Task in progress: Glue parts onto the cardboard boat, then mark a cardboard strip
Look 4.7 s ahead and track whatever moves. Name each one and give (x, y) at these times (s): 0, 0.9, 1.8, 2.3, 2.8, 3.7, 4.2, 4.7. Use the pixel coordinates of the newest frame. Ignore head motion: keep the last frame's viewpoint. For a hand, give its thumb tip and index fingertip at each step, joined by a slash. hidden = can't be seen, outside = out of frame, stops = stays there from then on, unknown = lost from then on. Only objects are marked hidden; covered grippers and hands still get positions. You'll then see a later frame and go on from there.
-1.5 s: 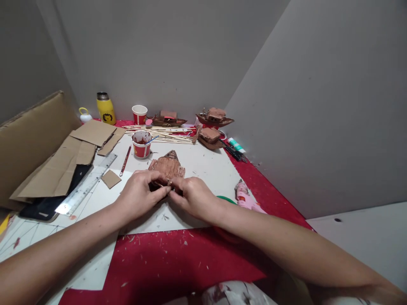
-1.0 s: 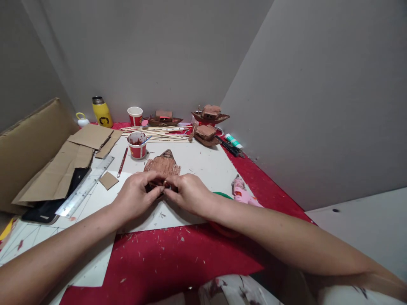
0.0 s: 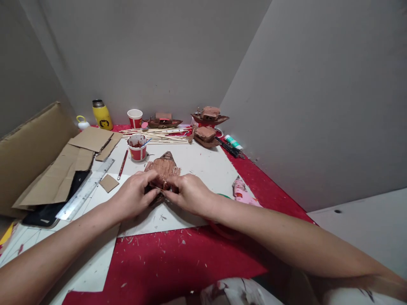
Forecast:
pink hot glue gun: (244, 194) (244, 194) (218, 202) (202, 207) (198, 205) (199, 205) (200, 205) (252, 189)
right hand: (165, 192)/(165, 192) (259, 203)/(256, 192) unknown

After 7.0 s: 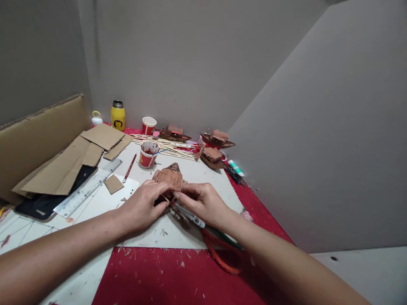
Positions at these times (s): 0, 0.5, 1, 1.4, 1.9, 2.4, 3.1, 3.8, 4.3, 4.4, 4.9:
left hand: (168, 202)/(176, 196) (167, 202)/(175, 197) (169, 204)/(174, 201) (170, 204)/(176, 202) (173, 200)/(177, 197) (172, 200)/(179, 192) (168, 181)/(167, 185) (162, 195)/(171, 189) (173, 203)/(178, 202) (174, 202)/(177, 203) (176, 201)/(177, 205)
right hand: (177, 195)/(175, 203) (178, 212)/(177, 211) (181, 208)/(180, 212) (182, 208)/(181, 210) (180, 206)/(180, 208) (179, 206)/(180, 208) (180, 207)/(179, 207) (180, 206)/(179, 206) (180, 206)/(180, 209) (180, 207)/(180, 210) (182, 208)/(181, 213)

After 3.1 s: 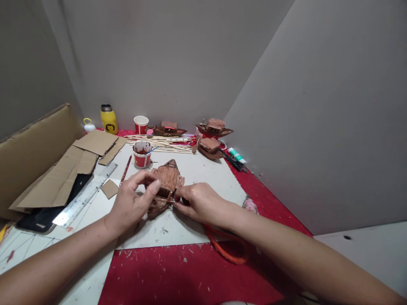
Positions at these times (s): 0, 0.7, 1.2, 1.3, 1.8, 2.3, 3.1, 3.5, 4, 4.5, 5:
pink hot glue gun: (251, 206) (251, 206) (251, 206) (251, 206) (251, 206) (251, 206) (251, 206) (251, 206) (267, 222) (266, 199) (246, 197)
small brown oar: hidden hidden hidden hidden hidden hidden (176, 205) (187, 211) (190, 211) stops
left hand: (158, 181)/(158, 185) (155, 196)/(163, 188) (168, 202)/(174, 200) (169, 201)/(173, 201) (171, 200)/(173, 204) (168, 201)/(173, 204) (169, 200)/(172, 203) (170, 200)/(171, 199) (170, 200)/(173, 199) (169, 197)/(169, 193) (151, 196)/(134, 169)
right hand: (178, 205)/(177, 204) (177, 204)/(176, 204) (177, 204)/(178, 207) (177, 205)/(178, 208) (179, 206)/(179, 210) (180, 206)/(179, 210) (187, 204)/(184, 204) (265, 218)/(260, 209) (276, 234)/(267, 220) (262, 209)/(259, 204) (247, 204)/(249, 198)

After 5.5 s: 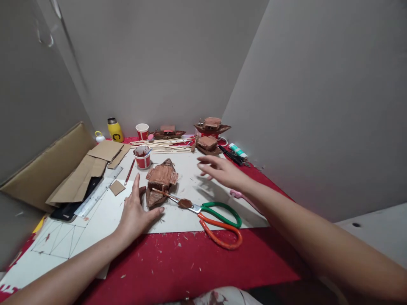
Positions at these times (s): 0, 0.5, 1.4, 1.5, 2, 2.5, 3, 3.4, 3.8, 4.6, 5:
brown cardboard boat: (162, 179) (161, 178) (163, 157) (166, 151) (184, 132) (201, 127) (198, 134) (202, 132) (272, 76) (231, 119) (217, 123)
small brown oar: (184, 203) (178, 204) (167, 187) (165, 183) (175, 164) (185, 153) (178, 160) (180, 160) (232, 94) (210, 120) (197, 136)
left hand: (161, 208)/(137, 174) (158, 200)/(136, 172) (150, 173)/(144, 155) (149, 165)/(146, 147) (156, 136)/(162, 134) (168, 127)/(171, 127) (166, 133)/(170, 132) (167, 133)/(171, 125) (157, 132)/(152, 125) (163, 141)/(157, 130) (168, 142)/(161, 136)
right hand: (199, 165)/(195, 161) (169, 161)/(169, 167) (182, 145)/(182, 149) (186, 141)/(186, 145) (210, 127)/(208, 130) (233, 125)/(219, 119) (216, 137)/(213, 118) (222, 138)/(214, 119) (295, 85)/(288, 78) (239, 123)/(245, 116) (224, 129)/(230, 122)

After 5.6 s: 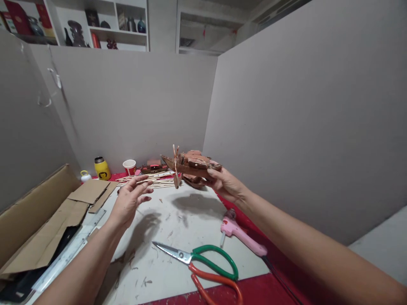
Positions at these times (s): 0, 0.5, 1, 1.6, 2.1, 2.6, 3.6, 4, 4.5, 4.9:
brown cardboard boat: (194, 164) (177, 189) (173, 201) (146, 181) (143, 181) (145, 183) (149, 185) (150, 185) stops
small brown oar: (177, 180) (179, 226) (188, 244) (167, 209) (166, 203) (162, 207) (167, 210) (173, 215) (174, 214) (168, 214)
left hand: (150, 182)/(147, 176) (149, 179)/(172, 187) (155, 184)/(182, 191) (130, 173)/(153, 171) (128, 174)/(148, 169) (127, 175)/(149, 174) (136, 177)/(150, 172) (136, 175)/(149, 170) (137, 175)/(149, 171) (138, 179)/(152, 176)
right hand: (205, 170)/(200, 160) (201, 187)/(186, 173) (199, 191)/(182, 182) (193, 198)/(190, 193) (178, 204)/(173, 196) (161, 201)/(165, 200) (155, 205)/(164, 209) (158, 206)/(168, 211) (161, 209)/(170, 211) (162, 207)/(168, 210)

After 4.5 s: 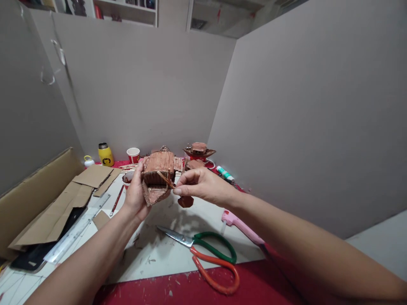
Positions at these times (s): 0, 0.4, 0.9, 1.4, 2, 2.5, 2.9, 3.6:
brown cardboard boat: (159, 173) (159, 174) (152, 170) (159, 172) (184, 190) (191, 198) (217, 153) (199, 152)
small brown oar: (184, 200) (179, 200) (172, 193) (174, 201) (185, 236) (182, 241) (193, 168) (183, 166)
left hand: (146, 161)/(158, 158) (146, 165)/(160, 163) (139, 163)/(154, 161) (147, 162)/(161, 165) (170, 175)/(181, 180) (176, 178)/(191, 187) (168, 183)/(178, 191) (177, 196)/(180, 200)
right hand: (173, 194)/(179, 196) (174, 192)/(178, 196) (202, 183)/(203, 188) (230, 188)/(222, 185) (220, 197)/(199, 154) (222, 208)/(190, 178) (231, 163)/(216, 149) (199, 157)/(202, 148)

